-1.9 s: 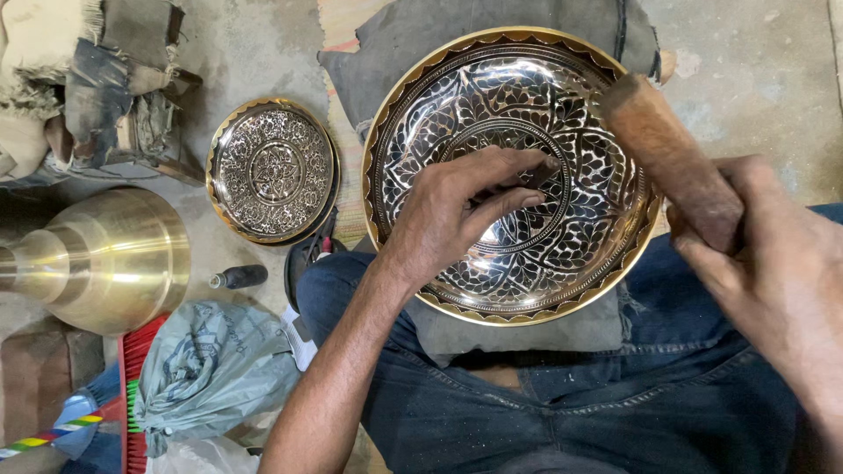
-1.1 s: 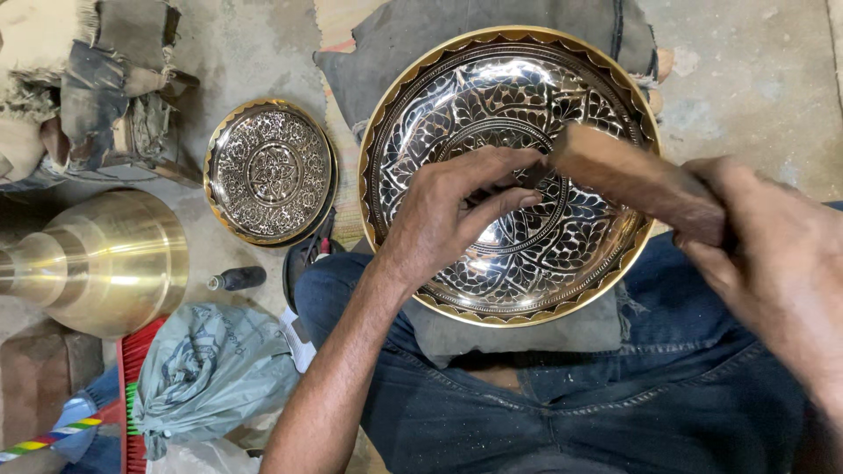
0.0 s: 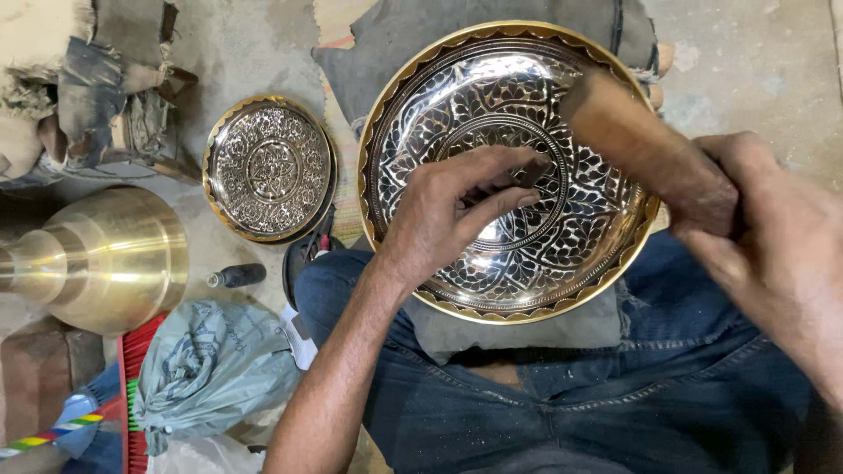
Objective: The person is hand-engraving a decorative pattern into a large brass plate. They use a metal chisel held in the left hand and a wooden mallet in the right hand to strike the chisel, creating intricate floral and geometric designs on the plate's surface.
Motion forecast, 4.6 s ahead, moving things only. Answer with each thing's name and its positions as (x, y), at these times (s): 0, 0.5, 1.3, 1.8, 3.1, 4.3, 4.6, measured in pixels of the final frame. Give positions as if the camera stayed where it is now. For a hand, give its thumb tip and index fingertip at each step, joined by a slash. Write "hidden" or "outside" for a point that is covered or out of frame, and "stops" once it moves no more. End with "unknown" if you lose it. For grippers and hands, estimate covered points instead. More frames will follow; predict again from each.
wooden mallet stick: (652, 151) (642, 180) (700, 155) (664, 109) (645, 174) (747, 116) (667, 159)
small metal chisel: (531, 172) (528, 173) (516, 193) (539, 182) stops
left hand: (526, 203)/(532, 162) (527, 201)/(530, 162) (519, 218)/(518, 181) (544, 207)/(540, 167) (541, 209)/(538, 172) (540, 211)/(537, 172) (544, 208)/(544, 167)
right hand: (685, 221)/(704, 166) (699, 230)/(696, 173) (665, 233)/(736, 201) (648, 177)/(693, 129) (708, 208)/(706, 163) (711, 189)/(724, 162) (719, 197)/(740, 173)

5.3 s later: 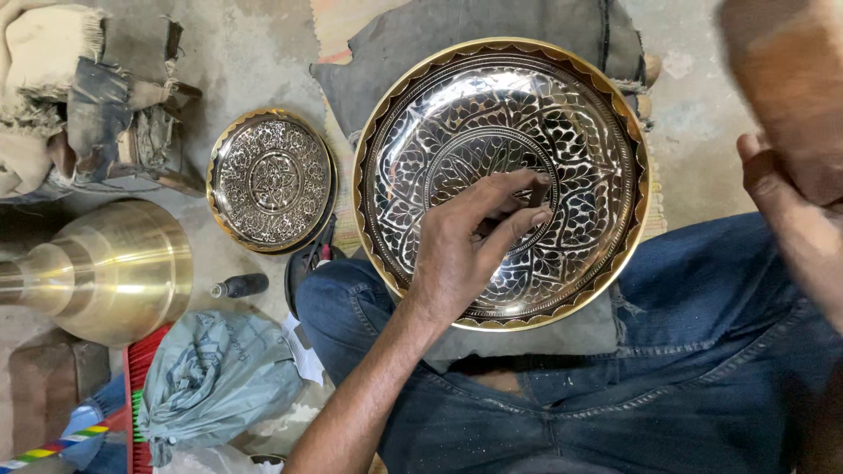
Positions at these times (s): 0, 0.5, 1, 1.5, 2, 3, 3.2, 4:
wooden mallet stick: (793, 92) (725, 125) (639, 198) (671, 183) (639, 201) (646, 213) (647, 216) (710, 180)
small metal chisel: (537, 192) (539, 193) (537, 197) (541, 197) (542, 198) (547, 202) (547, 203) (432, 184)
left hand: (536, 218)/(534, 182) (537, 219)/(535, 180) (536, 220)/(535, 180) (538, 224)/(540, 181) (540, 224)/(542, 181) (543, 228)/(549, 180) (545, 229)/(551, 182) (447, 204)/(423, 165)
right hand: (755, 163)/(746, 164) (702, 208)/(724, 164) (700, 242)/(706, 212) (686, 253)/(710, 191) (684, 247)/(701, 205) (681, 250)/(699, 209) (677, 245)/(697, 208) (657, 254)/(707, 240)

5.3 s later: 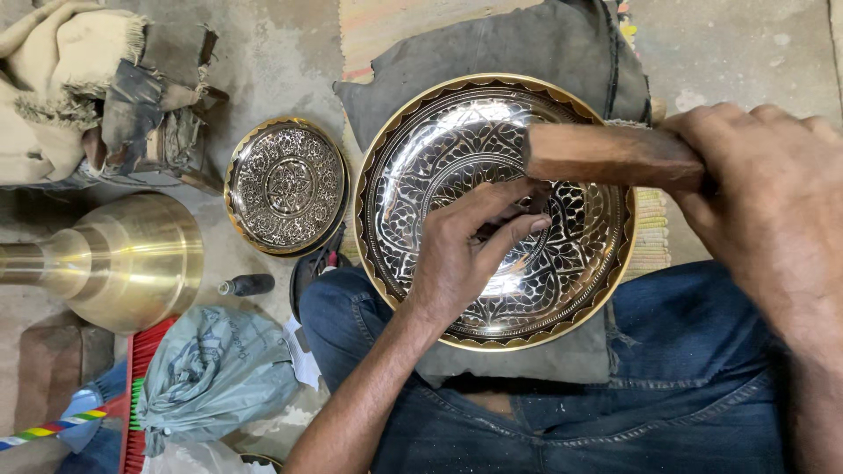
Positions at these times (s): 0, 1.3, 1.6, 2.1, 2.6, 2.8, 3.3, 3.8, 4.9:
wooden mallet stick: (616, 155) (651, 170) (636, 189) (638, 196) (645, 206) (647, 210) (669, 197) (634, 219) (631, 201)
small metal chisel: (537, 201) (540, 204) (540, 206) (543, 209) (547, 211) (550, 210) (552, 212) (546, 220) (527, 207)
left hand: (538, 227)/(535, 187) (535, 230)/(539, 189) (535, 229)/(540, 189) (544, 233)/(544, 184) (542, 238)/(552, 195) (544, 241)/(555, 196) (540, 242)/(553, 198) (546, 242)/(559, 199) (524, 233)/(526, 188)
right hand: (664, 180)/(677, 137) (671, 215)/(694, 180) (673, 216)/(689, 187) (677, 235)/(695, 203) (674, 224)/(695, 210) (674, 227)/(692, 203) (675, 246)/(695, 209) (669, 235)/(691, 212) (689, 248)/(694, 197)

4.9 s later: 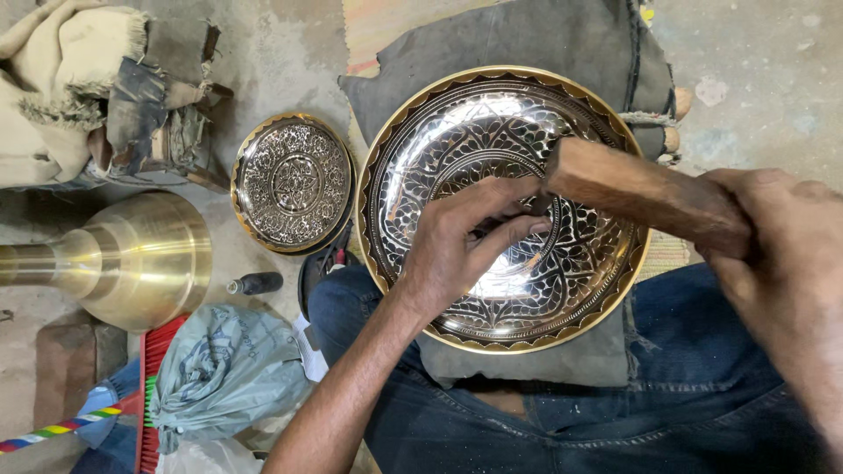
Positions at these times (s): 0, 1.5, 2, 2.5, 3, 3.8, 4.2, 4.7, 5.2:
large engraved brass plate: (503, 209) (503, 209) (503, 209) (503, 209) (503, 209) (503, 209) (529, 214) stops
wooden mallet stick: (649, 196) (681, 197) (649, 224) (682, 205) (643, 241) (750, 220) (703, 155) (716, 135) (658, 172)
small metal chisel: (540, 204) (545, 209) (545, 214) (550, 211) (544, 223) (479, 192) (524, 193) (551, 192) (553, 191)
left hand: (537, 231)/(539, 184) (538, 240)/(548, 195) (537, 238)/(550, 194) (537, 241)/(555, 198) (536, 244)/(557, 204) (492, 216)/(489, 187) (532, 219)/(531, 176) (553, 214)/(549, 176) (550, 216)/(549, 176)
right hand: (711, 245)/(717, 192) (691, 266)/(719, 218) (692, 246)/(715, 221) (701, 257)/(730, 222) (693, 266)/(707, 230) (684, 258)/(728, 234) (677, 233)/(700, 195) (711, 202)/(756, 146) (712, 218)/(705, 150)

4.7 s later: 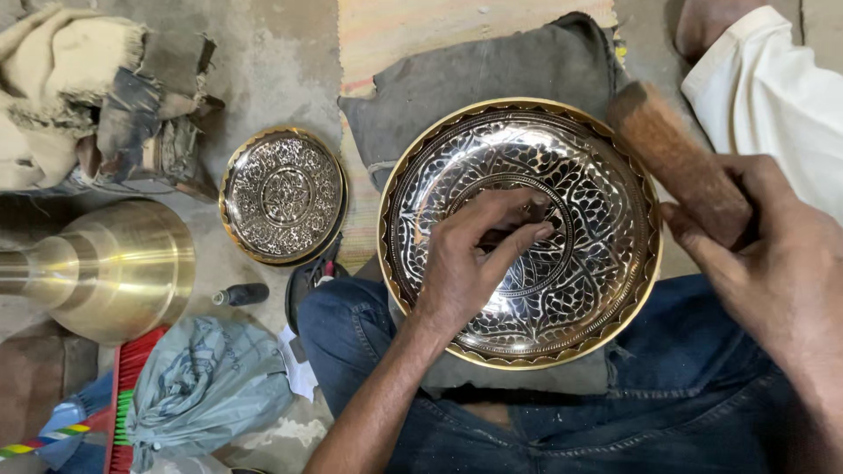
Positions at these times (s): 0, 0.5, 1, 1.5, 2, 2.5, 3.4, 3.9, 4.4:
wooden mallet stick: (682, 163) (632, 195) (770, 135) (652, 198) (668, 190) (635, 215) (664, 216) (648, 228) (652, 236)
left hand: (538, 232)/(534, 196) (535, 233)/(534, 196) (537, 234)/(538, 200) (535, 236)/(539, 198) (535, 236)/(539, 197) (537, 236)/(540, 195) (542, 244)/(553, 204) stops
right hand: (679, 224)/(717, 175) (680, 238)/(673, 177) (691, 192)/(708, 178) (686, 240)/(688, 204) (693, 236)/(701, 207) (694, 257)/(697, 223) (692, 256)/(712, 226) (696, 269)/(700, 232) (696, 268)/(707, 239)

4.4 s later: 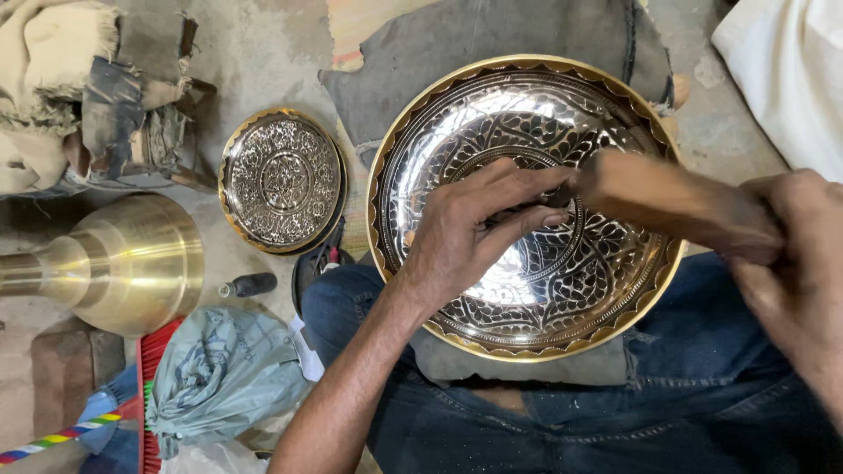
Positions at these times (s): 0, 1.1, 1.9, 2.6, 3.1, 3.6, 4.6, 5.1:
wooden mallet stick: (678, 205) (671, 193) (655, 187) (672, 191) (659, 181) (720, 124) (656, 178) (679, 170)
small metal chisel: (558, 196) (546, 190) (544, 194) (548, 184) (542, 180) (540, 174) stops
left hand: (555, 227)/(565, 178) (541, 214)/(539, 168) (541, 217)/(542, 175) (544, 211)/(549, 175) (541, 206)/(542, 161) (539, 202)/(539, 159) (536, 199)/(542, 159) (542, 203)/(548, 158)
right hand: (730, 240)/(744, 207) (752, 220)/(747, 176) (723, 217)/(728, 193) (730, 239)/(734, 195) (708, 245)/(712, 175) (702, 194)/(736, 158) (715, 235)/(724, 187) (725, 235)/(738, 186)

